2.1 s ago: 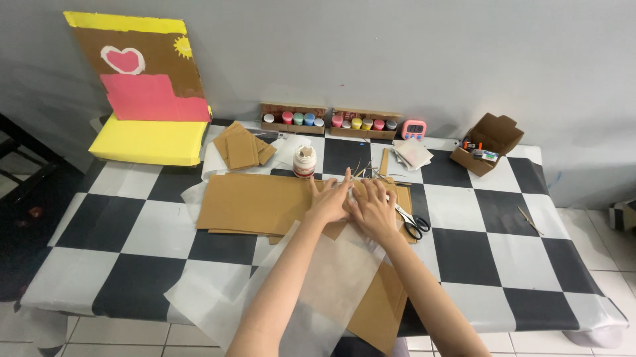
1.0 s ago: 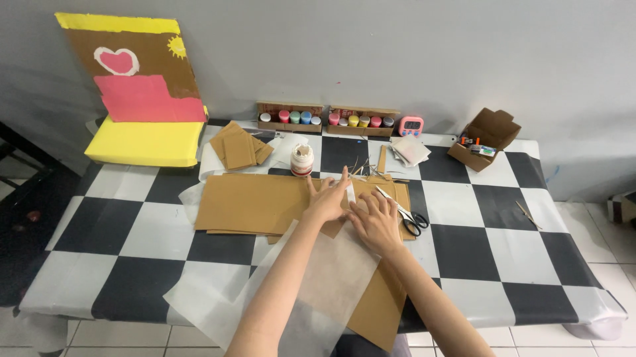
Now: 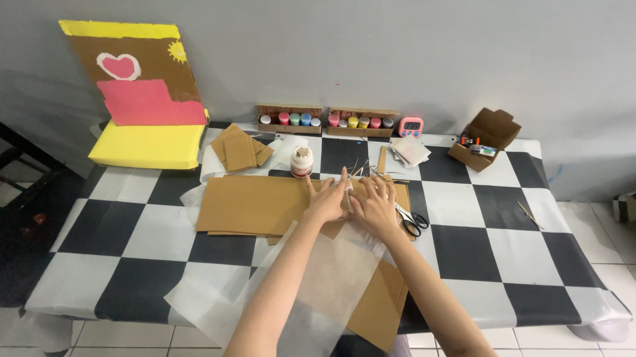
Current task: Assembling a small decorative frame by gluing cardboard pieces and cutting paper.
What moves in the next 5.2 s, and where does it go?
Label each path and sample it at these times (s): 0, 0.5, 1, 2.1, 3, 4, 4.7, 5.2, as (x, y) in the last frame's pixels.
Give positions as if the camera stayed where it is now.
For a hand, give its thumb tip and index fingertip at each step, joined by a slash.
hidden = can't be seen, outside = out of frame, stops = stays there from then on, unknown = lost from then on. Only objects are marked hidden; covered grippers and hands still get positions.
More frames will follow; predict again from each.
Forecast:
right hand: (349, 199)/(350, 194) (350, 214)/(352, 204) (351, 220)/(354, 208) (352, 226)/(355, 215) (347, 206)/(351, 195) (352, 200)/(351, 195) (354, 223)/(354, 212) (355, 228)/(356, 218)

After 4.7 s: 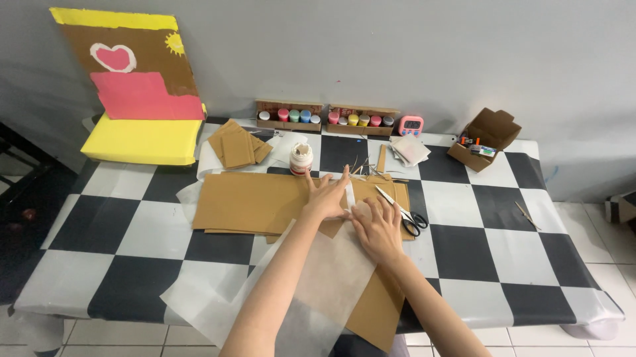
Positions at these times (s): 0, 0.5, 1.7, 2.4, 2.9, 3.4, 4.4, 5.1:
left hand: (351, 219)/(347, 168) (351, 219)/(347, 168) (350, 218)/(345, 167) (350, 218)/(345, 167) (352, 220)/(346, 167) (309, 206)/(323, 184) (315, 207)/(322, 193) (318, 197)/(321, 178)
right hand: (353, 222)/(353, 211) (354, 227)/(354, 217) (347, 198)/(346, 187) (356, 220)/(353, 207) (359, 228)/(354, 212) (351, 217)/(351, 201) (347, 209)/(349, 201) (351, 203)/(348, 190)

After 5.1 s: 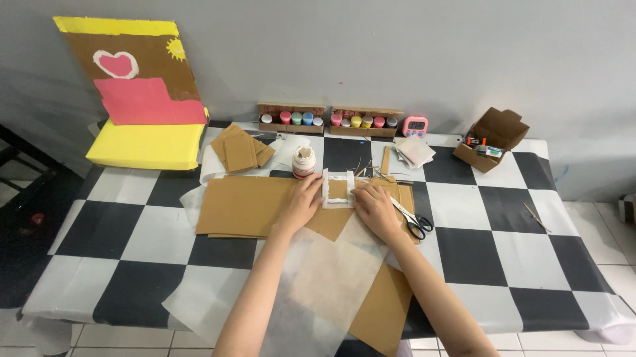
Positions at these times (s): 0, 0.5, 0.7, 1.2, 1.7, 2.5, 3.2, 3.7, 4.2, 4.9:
left hand: (322, 200)/(324, 180) (322, 202)/(326, 181) (322, 201)/(326, 181) (323, 203)/(327, 181) (322, 204)/(326, 181) (321, 200)/(326, 182) (323, 210)/(330, 186) (325, 207)/(331, 192) (327, 208)/(328, 199) (327, 204)/(322, 203)
right hand: (356, 205)/(352, 192) (351, 203)/(348, 191) (352, 198)/(349, 191) (355, 197)/(347, 173) (355, 198)/(346, 172) (370, 195)/(363, 189) (366, 199)/(356, 190) (363, 199)/(356, 191) (354, 208)/(355, 202) (352, 204)/(357, 205)

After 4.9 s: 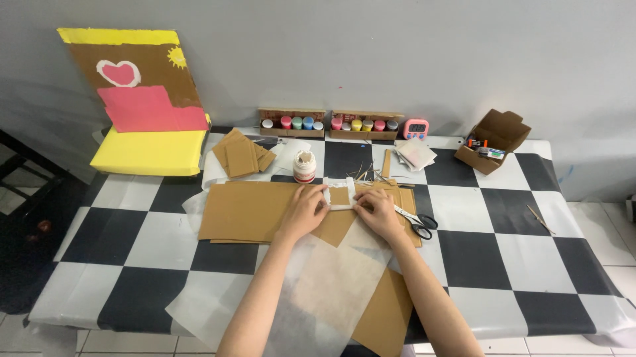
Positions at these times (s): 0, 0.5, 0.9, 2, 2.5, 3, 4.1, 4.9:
left hand: (328, 208)/(323, 207) (327, 209)/(324, 205) (329, 209)/(326, 205) (331, 207)/(327, 204) (332, 207)/(327, 206) (333, 208)/(342, 194) (333, 209)/(348, 201) (335, 209)/(350, 198)
right hand: (353, 208)/(358, 208) (354, 208)/(359, 209) (356, 207)/(359, 208) (359, 206)/(364, 206) (361, 207)/(370, 204) (360, 202)/(376, 194) (338, 225)/(339, 210) (348, 217)/(348, 206)

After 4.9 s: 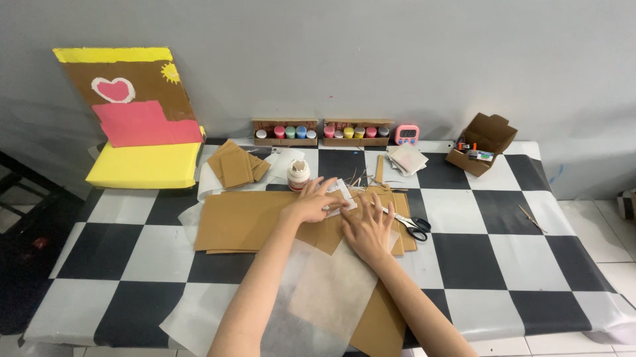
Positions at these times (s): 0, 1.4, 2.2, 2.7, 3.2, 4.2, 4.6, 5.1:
right hand: (343, 222)/(342, 212) (350, 223)/(346, 205) (344, 223)/(345, 211) (339, 227)/(345, 211) (332, 228)/(331, 215) (362, 215)/(360, 209) (357, 219)/(353, 209) (336, 229)/(341, 216)

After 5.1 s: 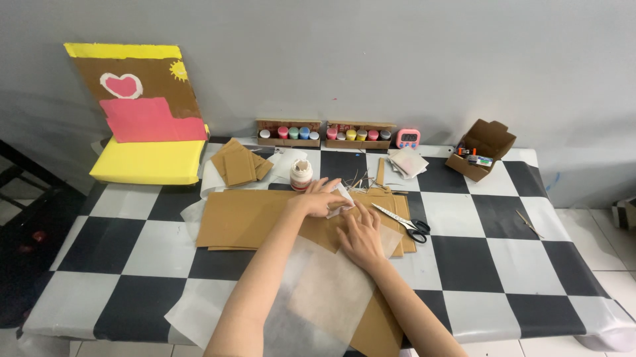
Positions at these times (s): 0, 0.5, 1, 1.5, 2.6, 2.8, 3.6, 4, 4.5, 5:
small cardboard frame with white paper border: (338, 199) (338, 199) (339, 200) (340, 200) (334, 198) (336, 196) (356, 192) stops
left hand: (328, 216)/(346, 205) (329, 216)/(347, 205) (333, 215)/(346, 205) (352, 195)/(351, 195) (333, 216)/(319, 201) (334, 215)/(323, 201) (348, 203)/(355, 209) (345, 201)/(355, 208) (336, 202)/(346, 208) (331, 205)/(340, 209)
right hand: (337, 229)/(342, 216) (333, 231)/(335, 214) (365, 214)/(356, 200) (378, 198)/(385, 176) (354, 208)/(358, 196) (355, 204)/(362, 193) (367, 205)/(365, 205) (369, 204)/(365, 210) stops

